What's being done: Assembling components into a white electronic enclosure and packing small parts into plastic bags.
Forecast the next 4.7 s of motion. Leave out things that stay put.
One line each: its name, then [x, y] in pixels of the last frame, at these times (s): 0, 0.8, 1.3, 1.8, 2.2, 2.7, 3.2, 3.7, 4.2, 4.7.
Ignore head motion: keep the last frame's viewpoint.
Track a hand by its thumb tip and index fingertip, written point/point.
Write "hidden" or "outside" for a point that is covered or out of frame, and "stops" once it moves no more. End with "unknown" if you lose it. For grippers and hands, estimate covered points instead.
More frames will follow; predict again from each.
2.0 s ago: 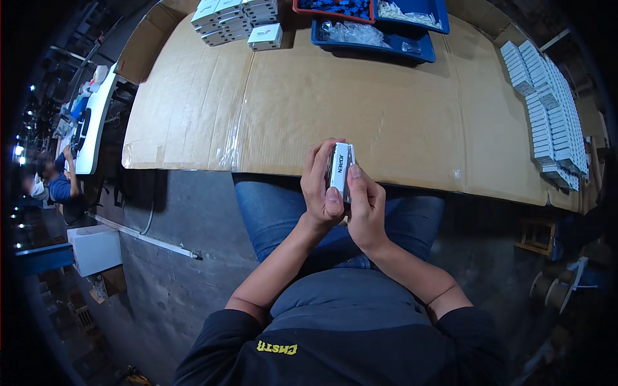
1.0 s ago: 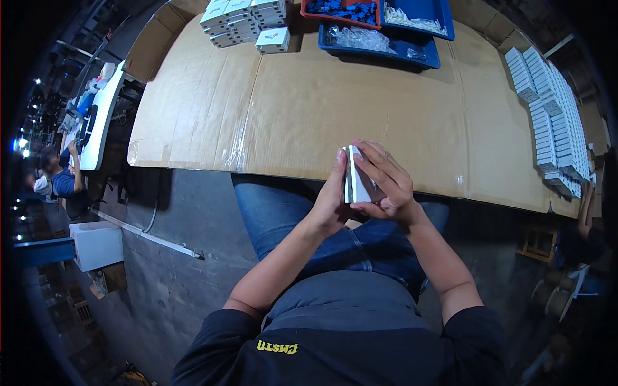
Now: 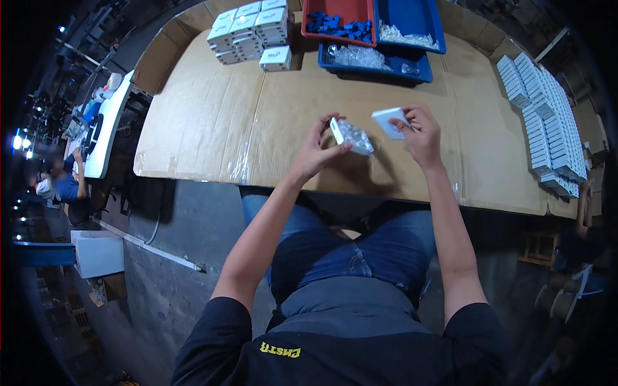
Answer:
white enclosure base: [351, 136] [337, 143] stops
white square enclosure lid: [392, 123] [383, 148] [384, 140] stops
small clear plastic bag: [409, 69] [409, 69] [409, 69] [402, 73] [399, 64] [371, 131] [373, 153] [379, 142] [371, 140] [361, 138]
left hand: [344, 147]/[337, 119] [341, 160]/[339, 127] [344, 163]/[341, 122] [343, 147]/[333, 116] [339, 131]/[333, 114] [360, 141]/[363, 146] [366, 166]/[363, 163] [374, 161]/[377, 159] [367, 156]/[362, 152] [351, 156]/[349, 154]
right hand: [392, 125]/[398, 119] [386, 154]/[383, 144] [403, 117]/[402, 111] [410, 72]/[409, 67] [405, 69]/[405, 69] [412, 134]/[409, 128] [387, 140]/[376, 135] [392, 141]/[384, 131] [373, 152]/[376, 147] [363, 157]/[365, 152]

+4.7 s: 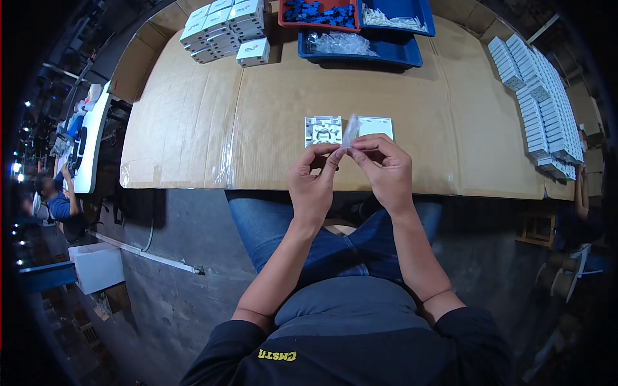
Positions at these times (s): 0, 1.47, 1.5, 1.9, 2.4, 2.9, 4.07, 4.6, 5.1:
small clear plastic bag: [350, 134] [346, 156] [346, 157] [339, 163] [328, 197] [329, 197] [341, 165] stops
left hand: [341, 152]/[338, 149] [342, 173]/[344, 145] [343, 174]/[344, 146] [349, 176]/[343, 150] [330, 175]/[345, 182] [322, 172]/[343, 186] [329, 156]/[354, 173] stops
right hand: [354, 153]/[356, 146] [349, 156]/[353, 141] [349, 157]/[353, 142] [356, 154]/[342, 160] [353, 163]/[325, 164] [348, 147]/[336, 145] [396, 15]/[391, 15] [398, 19]/[396, 19] [396, 24]/[397, 20]

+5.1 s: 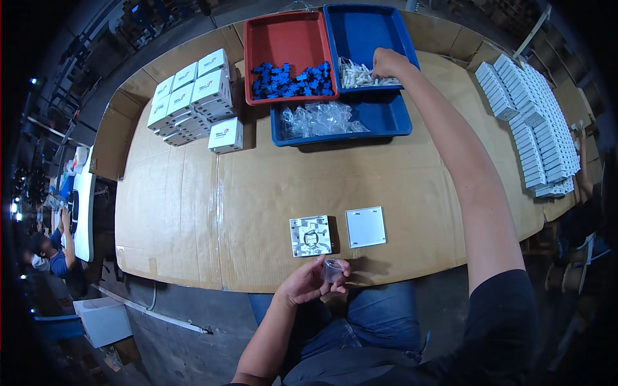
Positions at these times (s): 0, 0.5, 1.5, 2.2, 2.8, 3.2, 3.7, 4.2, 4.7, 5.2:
small metal screw: hidden [382, 62] [332, 259] hidden hidden hidden hidden hidden hidden hidden
white plastic wall anchor: hidden hidden hidden hidden hidden hidden hidden [411, 59] [424, 98] [330, 259]
left hand: [319, 254]/[346, 266] [320, 251]/[346, 262] [319, 253]/[342, 259] [321, 263]/[336, 267] [320, 255]/[342, 260] [324, 258]/[350, 258] [327, 263]/[352, 260] [330, 260]/[355, 259] [320, 263]/[343, 261] [317, 253]/[343, 255]
right hand: [378, 75]/[378, 69] [383, 63]/[383, 59] [339, 260]/[339, 255] [323, 272]/[316, 261] [330, 266]/[323, 258] [380, 137]/[379, 136] [391, 71]/[383, 67] [402, 61]/[402, 54] [439, 107]/[428, 91] [339, 258]/[337, 252]

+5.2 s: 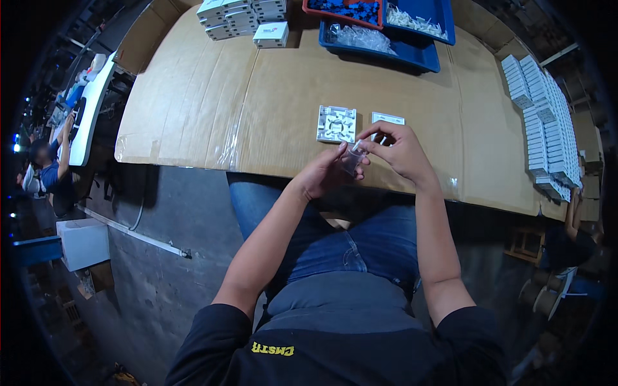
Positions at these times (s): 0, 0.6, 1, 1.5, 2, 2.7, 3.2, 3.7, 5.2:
left hand: [342, 141]/[365, 153] [349, 150]/[365, 157] [348, 149]/[364, 158] [342, 145]/[361, 157] [347, 145]/[368, 154] [344, 142]/[365, 155] [348, 147]/[364, 158] [349, 151]/[365, 159] [345, 143]/[367, 156]
right hand: [365, 144]/[364, 140] [362, 157]/[356, 154] [356, 151]/[351, 156] [355, 156]/[351, 160] [363, 154]/[364, 156] [356, 160]/[354, 162] [349, 159]/[345, 162] [349, 157]/[349, 163] [416, 24]/[414, 23]

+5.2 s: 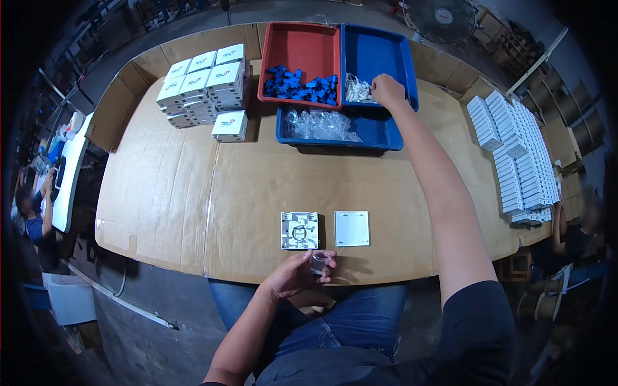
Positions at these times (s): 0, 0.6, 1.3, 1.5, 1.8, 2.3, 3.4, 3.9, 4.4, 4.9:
small metal screw: hidden [399, 75] [376, 195] [349, 236] [332, 251] hidden hidden hidden hidden hidden
white plastic wall anchor: hidden hidden hidden hidden hidden hidden hidden hidden [377, 93] [425, 92]
right hand: [377, 91]/[375, 89] [408, 72]/[403, 71] [383, 197]/[379, 192] [355, 237]/[352, 232] [337, 250]/[337, 245] [324, 261]/[319, 259] [351, 214]/[349, 214] [383, 120]/[383, 118] [378, 98]/[378, 96] [437, 97]/[430, 91]

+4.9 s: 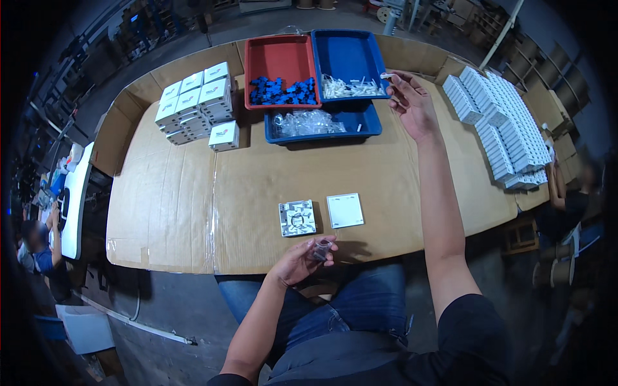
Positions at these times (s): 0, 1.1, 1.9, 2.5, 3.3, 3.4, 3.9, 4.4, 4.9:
white plastic wall anchor: [386, 75] [335, 208] [318, 243] hidden hidden hidden hidden hidden hidden
thin white plastic sleeve: hidden hidden hidden hidden hidden hidden hidden [365, 76] [395, 89]
left hand: [312, 238]/[333, 238] [306, 235]/[328, 233] [310, 236]/[329, 241] [313, 238]/[330, 241] [310, 238]/[331, 238] [305, 237]/[330, 238] [311, 241]/[334, 238] [315, 250]/[337, 239] [308, 239]/[331, 236]
right hand: [397, 78]/[391, 74] [338, 204]/[337, 201] [323, 241]/[320, 237] [316, 244]/[316, 248] [326, 247]/[321, 248] [327, 237]/[323, 239] [370, 90]/[370, 86] [365, 80]/[370, 75] [399, 96]/[388, 89]

